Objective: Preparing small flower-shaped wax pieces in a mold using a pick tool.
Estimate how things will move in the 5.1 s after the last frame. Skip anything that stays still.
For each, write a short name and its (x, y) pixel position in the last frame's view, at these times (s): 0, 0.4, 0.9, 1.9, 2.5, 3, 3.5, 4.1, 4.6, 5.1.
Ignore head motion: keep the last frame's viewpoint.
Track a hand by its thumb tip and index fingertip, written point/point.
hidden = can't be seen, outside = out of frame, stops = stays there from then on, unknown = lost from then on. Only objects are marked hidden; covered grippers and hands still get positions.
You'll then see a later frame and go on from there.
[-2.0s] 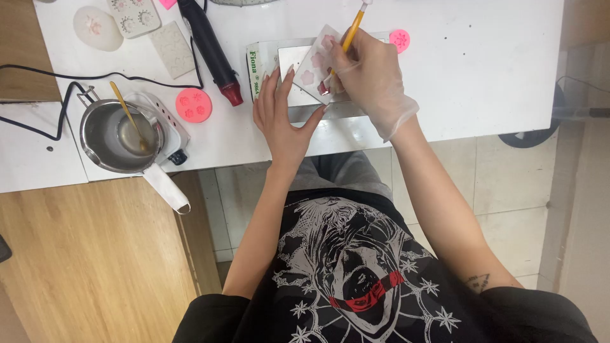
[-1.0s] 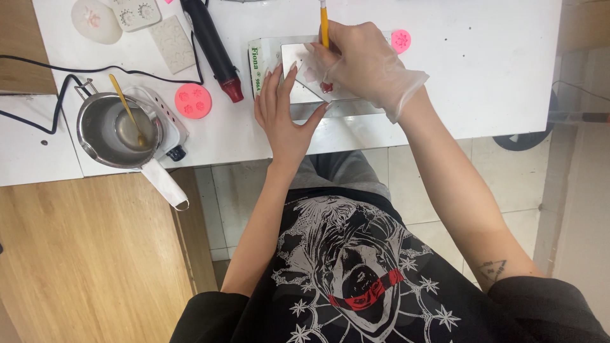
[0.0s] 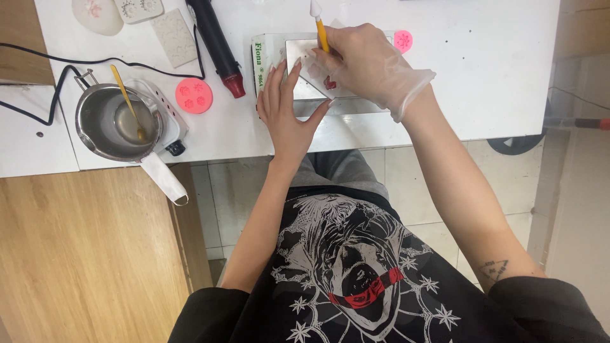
yellow pick tool with white tips: (324, 42) (326, 39) (333, 39) (364, 67) (369, 61) (370, 63) (373, 62) (375, 63) (368, 53) (371, 52)
white six-flower silicone mold: (322, 69) (322, 68) (322, 69) (334, 58) stops
right hand: (318, 53)/(326, 51) (321, 52)/(329, 48) (324, 54)/(331, 55) (343, 69)/(348, 70) (348, 62)/(348, 67) (348, 63)/(346, 72) (351, 61)/(348, 69) (354, 61)/(354, 72) (349, 60)/(355, 64) (350, 59)/(353, 63)

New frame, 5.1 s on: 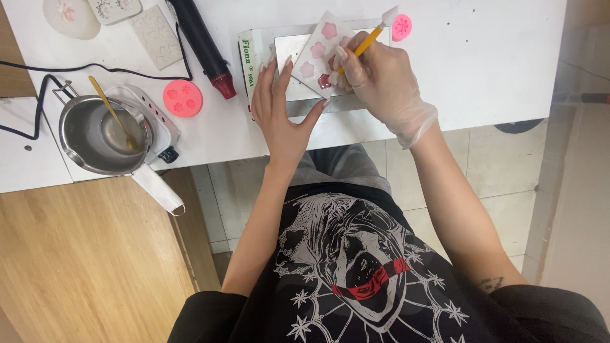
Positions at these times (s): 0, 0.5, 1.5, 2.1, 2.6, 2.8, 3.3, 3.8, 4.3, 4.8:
yellow pick tool with white tips: (363, 47) (362, 48) (356, 48) (386, 64) (378, 95) (381, 97) (382, 96) (386, 80) (387, 72) (397, 74)
right hand: (341, 55)/(345, 59) (340, 56)/(344, 61) (336, 57)/(344, 59) (371, 56)/(362, 69) (373, 81)/(358, 87) (375, 85)/(360, 87) (376, 88)/(367, 79) (376, 70)/(365, 66) (376, 63)/(367, 59) (389, 64)/(377, 61)

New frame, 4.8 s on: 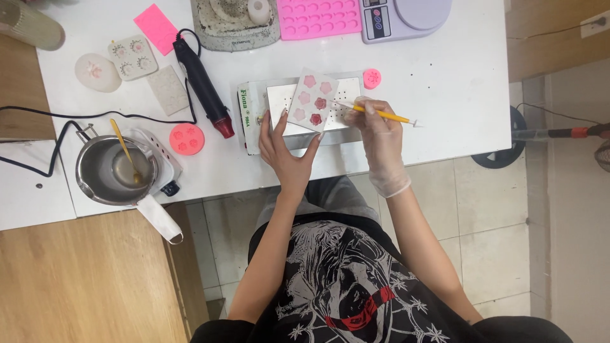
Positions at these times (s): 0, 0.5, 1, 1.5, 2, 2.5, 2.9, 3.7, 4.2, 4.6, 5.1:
yellow pick tool with white tips: (378, 112) (367, 133) (380, 125) (374, 128) (371, 130) (368, 130) (369, 130) (360, 139) (366, 143) (370, 145) (385, 143)
right hand: (371, 104)/(361, 102) (362, 130)/(354, 121) (374, 117)/(363, 116) (360, 119)/(357, 122) (358, 122)/(353, 123) (354, 122)/(351, 123) (356, 121)/(352, 124) (347, 136)/(345, 126) (354, 139)/(351, 128) (363, 139)/(357, 130) (383, 138)/(369, 128)

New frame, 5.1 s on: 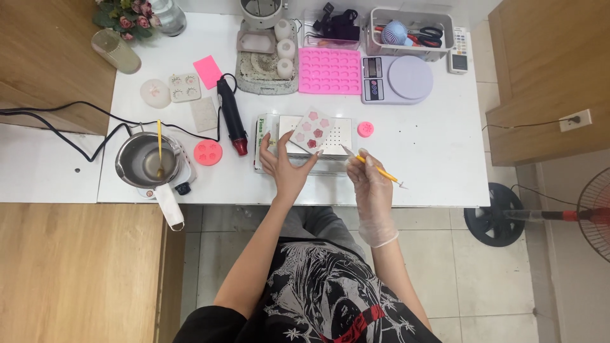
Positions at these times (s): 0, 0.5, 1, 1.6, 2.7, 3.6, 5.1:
yellow pick tool with white tips: (374, 167) (374, 159) (368, 141) (367, 125) (354, 131) (352, 131) (360, 158)
left hand: (319, 155)/(290, 133) (314, 157)/(295, 127) (308, 160)/(299, 124) (310, 161)/(281, 115) stops
right hand: (371, 161)/(361, 153) (374, 153)/(357, 150) (361, 134)/(351, 133) (362, 118)/(353, 121) (344, 126)/(338, 132) (344, 127)/(336, 133) (359, 149)/(351, 142)

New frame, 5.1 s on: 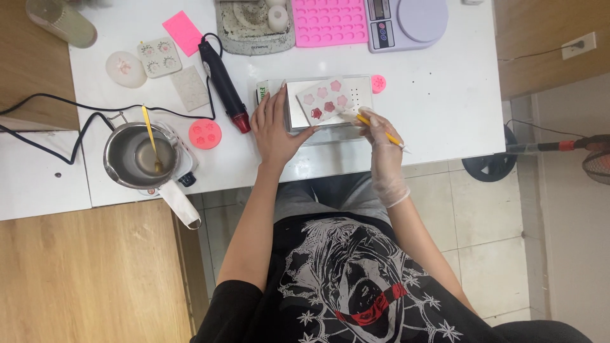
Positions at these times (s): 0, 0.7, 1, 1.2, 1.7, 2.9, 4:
yellow pick tool with white tips: (376, 129) (365, 135) (363, 134) (363, 135) (367, 130) (373, 126) (279, 131)
left hand: (318, 130)/(282, 88) (316, 128)/(281, 88) (316, 128)/(281, 87) (316, 128)/(281, 87) (317, 127)/(280, 86) (318, 126)/(281, 87) (180, 217)/(151, 222)
right hand: (375, 119)/(363, 112) (365, 132)/(356, 116) (363, 134)/(356, 114) (360, 133)/(354, 114) (366, 129)/(359, 110) (382, 117)/(361, 114) (292, 118)/(270, 120)

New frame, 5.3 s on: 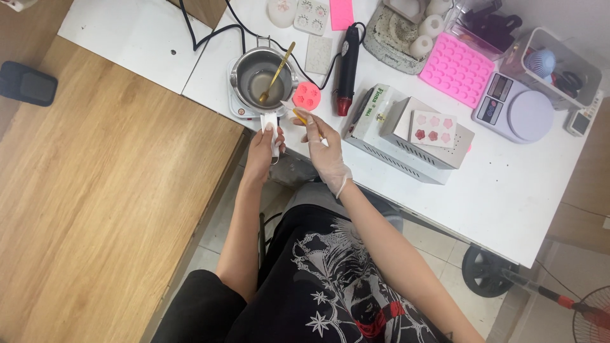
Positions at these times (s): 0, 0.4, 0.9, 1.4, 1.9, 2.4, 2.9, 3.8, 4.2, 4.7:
yellow pick tool with white tips: (307, 124) (318, 132) (319, 125) (319, 128) (313, 130) (294, 105) (287, 107) (341, 139) (380, 153) (466, 196)
steel melting pot with white handle: (263, 78) (264, 78) (263, 78) (266, 79) (265, 78) (265, 79) (265, 80) (269, 74) (280, 71) (291, 75)
left hand: (268, 124)/(281, 133) (269, 123)/(282, 131) (269, 123)/(282, 132) (271, 123)/(284, 133) (271, 123)/(283, 133) (266, 122)/(283, 132) (266, 122)/(282, 134) (267, 117)/(282, 131) (269, 113)/(283, 129) (257, 111)/(238, 110)
right hand: (307, 118)/(297, 109) (321, 125)/(308, 117) (339, 128)/(318, 113) (314, 153)/(306, 130) (322, 150)/(308, 133) (304, 121)/(292, 97) (307, 132)/(288, 105) (341, 147)/(340, 132) (388, 158)/(376, 143) (481, 205)/(456, 184)

